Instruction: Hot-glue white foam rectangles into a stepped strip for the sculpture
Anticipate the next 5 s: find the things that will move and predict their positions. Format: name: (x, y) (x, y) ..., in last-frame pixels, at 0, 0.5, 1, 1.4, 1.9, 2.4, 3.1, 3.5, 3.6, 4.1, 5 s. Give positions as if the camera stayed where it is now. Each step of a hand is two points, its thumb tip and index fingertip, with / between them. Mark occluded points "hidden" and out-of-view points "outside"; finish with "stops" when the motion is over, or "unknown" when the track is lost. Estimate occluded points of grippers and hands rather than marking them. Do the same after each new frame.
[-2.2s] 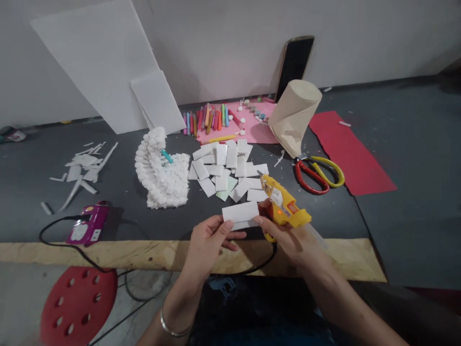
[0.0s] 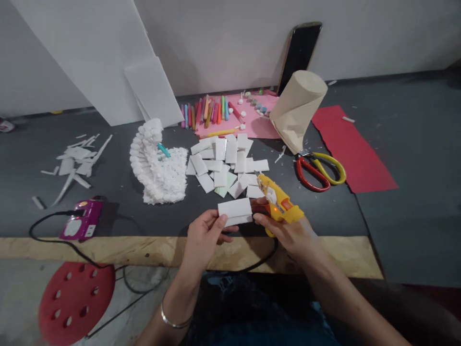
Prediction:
yellow hot glue gun: (279, 203) (278, 206) (279, 204) (279, 204) (284, 201) (290, 199) (298, 196) (297, 197) (297, 197) (269, 225) (255, 237)
white foam rectangle: (238, 187) (238, 187) (238, 187) (238, 187) (238, 187) (238, 187) (240, 184) (235, 181) (226, 177) (204, 196) (203, 197)
left hand: (231, 212)/(229, 214) (233, 216)/(233, 213) (234, 218)/(233, 212) (234, 217)/(233, 212) (232, 215)/(226, 211) (223, 223)/(224, 215) (240, 192)/(236, 183) (232, 184)/(230, 184) (224, 182)/(223, 180) (204, 207)/(202, 198) (221, 214)/(219, 205)
right hand: (257, 214)/(259, 203) (256, 218)/(258, 208) (256, 215)/(258, 209) (256, 215)/(257, 209) (259, 212)/(259, 204) (267, 208)/(264, 200) (275, 203)/(273, 198) (273, 204)/(270, 200) (274, 204)/(269, 200) (256, 238)/(253, 234) (239, 251)/(245, 250)

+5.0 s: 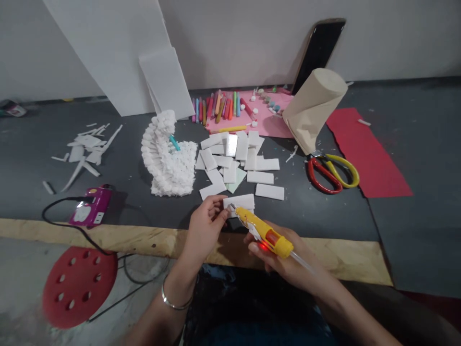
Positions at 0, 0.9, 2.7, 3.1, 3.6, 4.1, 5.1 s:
yellow hot glue gun: (264, 234) (263, 233) (273, 230) (273, 228) (268, 233) (271, 230) (262, 239)
right hand: (248, 246)/(253, 246) (247, 249)/(255, 246) (256, 241)/(265, 246) (254, 239)/(263, 243) (252, 243)/(261, 246) (254, 242)/(262, 245) (246, 252)/(257, 254)

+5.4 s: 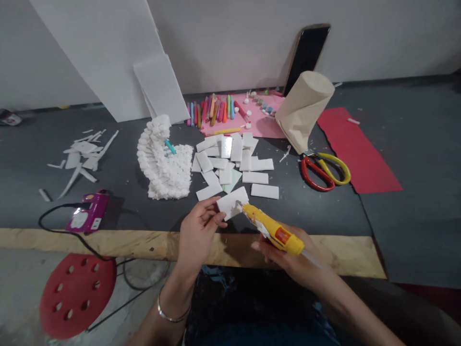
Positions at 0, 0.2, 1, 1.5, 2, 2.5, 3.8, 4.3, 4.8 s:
yellow hot glue gun: (273, 230) (277, 228) (277, 226) (266, 231) (295, 212) (281, 202) (279, 200) (279, 200) (282, 197)
white foam rectangle: (209, 192) (209, 192) (209, 192) (209, 192) (209, 192) (209, 191) (238, 197) stops
left hand: (225, 211)/(219, 199) (225, 211)/(219, 199) (226, 210)/(220, 198) (227, 210)/(222, 198) (229, 211)/(223, 200) (206, 197)/(206, 187) (229, 194)/(229, 193) (230, 192)/(230, 189) (231, 190)/(233, 186)
right hand: (255, 242)/(267, 248) (259, 240)/(269, 245) (257, 238)/(268, 244) (250, 241)/(263, 247) (269, 220)/(272, 223) (262, 209)/(260, 210) (262, 206)/(258, 206) (262, 206)/(258, 207) (262, 203)/(260, 202)

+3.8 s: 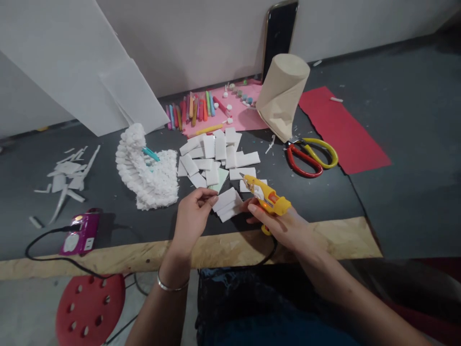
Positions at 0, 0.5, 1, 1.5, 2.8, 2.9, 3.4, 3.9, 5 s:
yellow hot glue gun: (266, 196) (266, 196) (268, 193) (258, 190) (265, 181) stops
stepped white foam strip: (229, 207) (230, 205) (229, 203) (229, 204) (237, 195) stops
left hand: (217, 197)/(218, 195) (217, 194)/(218, 191) (219, 192)/(220, 188) (219, 193)/(221, 188) (224, 201)/(223, 197) (224, 202)/(223, 198) (225, 200)/(224, 198) (220, 200)/(217, 197) (225, 201)/(223, 199)
right hand: (248, 205)/(246, 205) (248, 205)/(246, 206) (248, 203)/(248, 200) (245, 203)/(245, 197) (239, 194)/(243, 188) (240, 195)/(244, 186) (242, 195)/(243, 192) (243, 194)/(249, 191) (242, 196)/(244, 190)

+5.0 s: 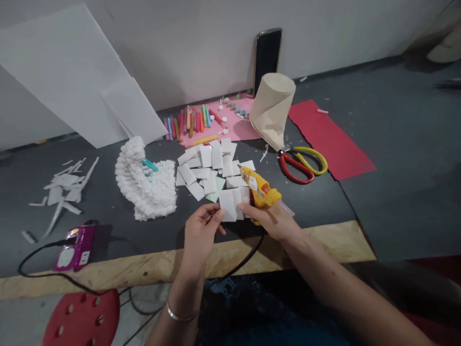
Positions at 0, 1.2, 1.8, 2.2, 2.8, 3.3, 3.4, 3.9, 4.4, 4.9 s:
yellow hot glue gun: (259, 189) (259, 190) (263, 189) (255, 193) (261, 189) (261, 191) (261, 191) (261, 191) (261, 190) (271, 185)
stepped white foam strip: (235, 204) (233, 205) (226, 209) (232, 219) (231, 209) (229, 207) (229, 207) (229, 207) (230, 205) (224, 218)
white foam rectangle: (228, 206) (226, 207) (218, 205) (225, 211) (227, 201) (226, 200) (226, 200) (226, 200) (227, 198) (223, 209)
left hand: (224, 209)/(221, 207) (228, 207)/(229, 207) (221, 204)/(224, 204) (232, 214)/(234, 213) (229, 210)/(232, 205) (224, 208)/(226, 203) (221, 206)/(223, 200) (218, 201)/(224, 202) (218, 202)/(226, 201) (216, 213)/(214, 210)
right hand: (240, 204)/(241, 198) (239, 205)/(245, 207) (246, 196)/(245, 200) (236, 207)/(242, 208) (241, 202)/(243, 199) (240, 204)/(245, 204) (241, 203)/(246, 204) (240, 204)/(245, 203) (240, 202)/(245, 202) (255, 189)/(250, 192)

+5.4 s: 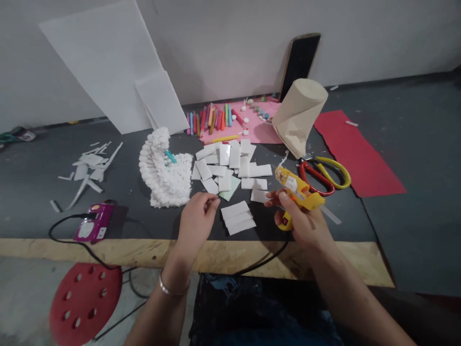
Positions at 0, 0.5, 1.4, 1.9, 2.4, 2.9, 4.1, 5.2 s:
yellow hot glue gun: (295, 190) (292, 194) (289, 195) (279, 199) (266, 226) (258, 229) stops
stepped white foam strip: (238, 218) (238, 218) (239, 218) (238, 218) (233, 207) stops
white foam rectangle: (235, 210) (235, 210) (236, 210) (236, 210) (232, 200) stops
left hand: (217, 200)/(218, 200) (227, 188)/(219, 181) (223, 211)/(217, 209) (227, 217)/(222, 210) (225, 207)/(221, 197) stops
right hand: (279, 194)/(276, 192) (275, 195)/(268, 198) (273, 198)/(266, 200) (265, 204)/(256, 205) (252, 233)/(254, 235) (244, 238)/(257, 242) stops

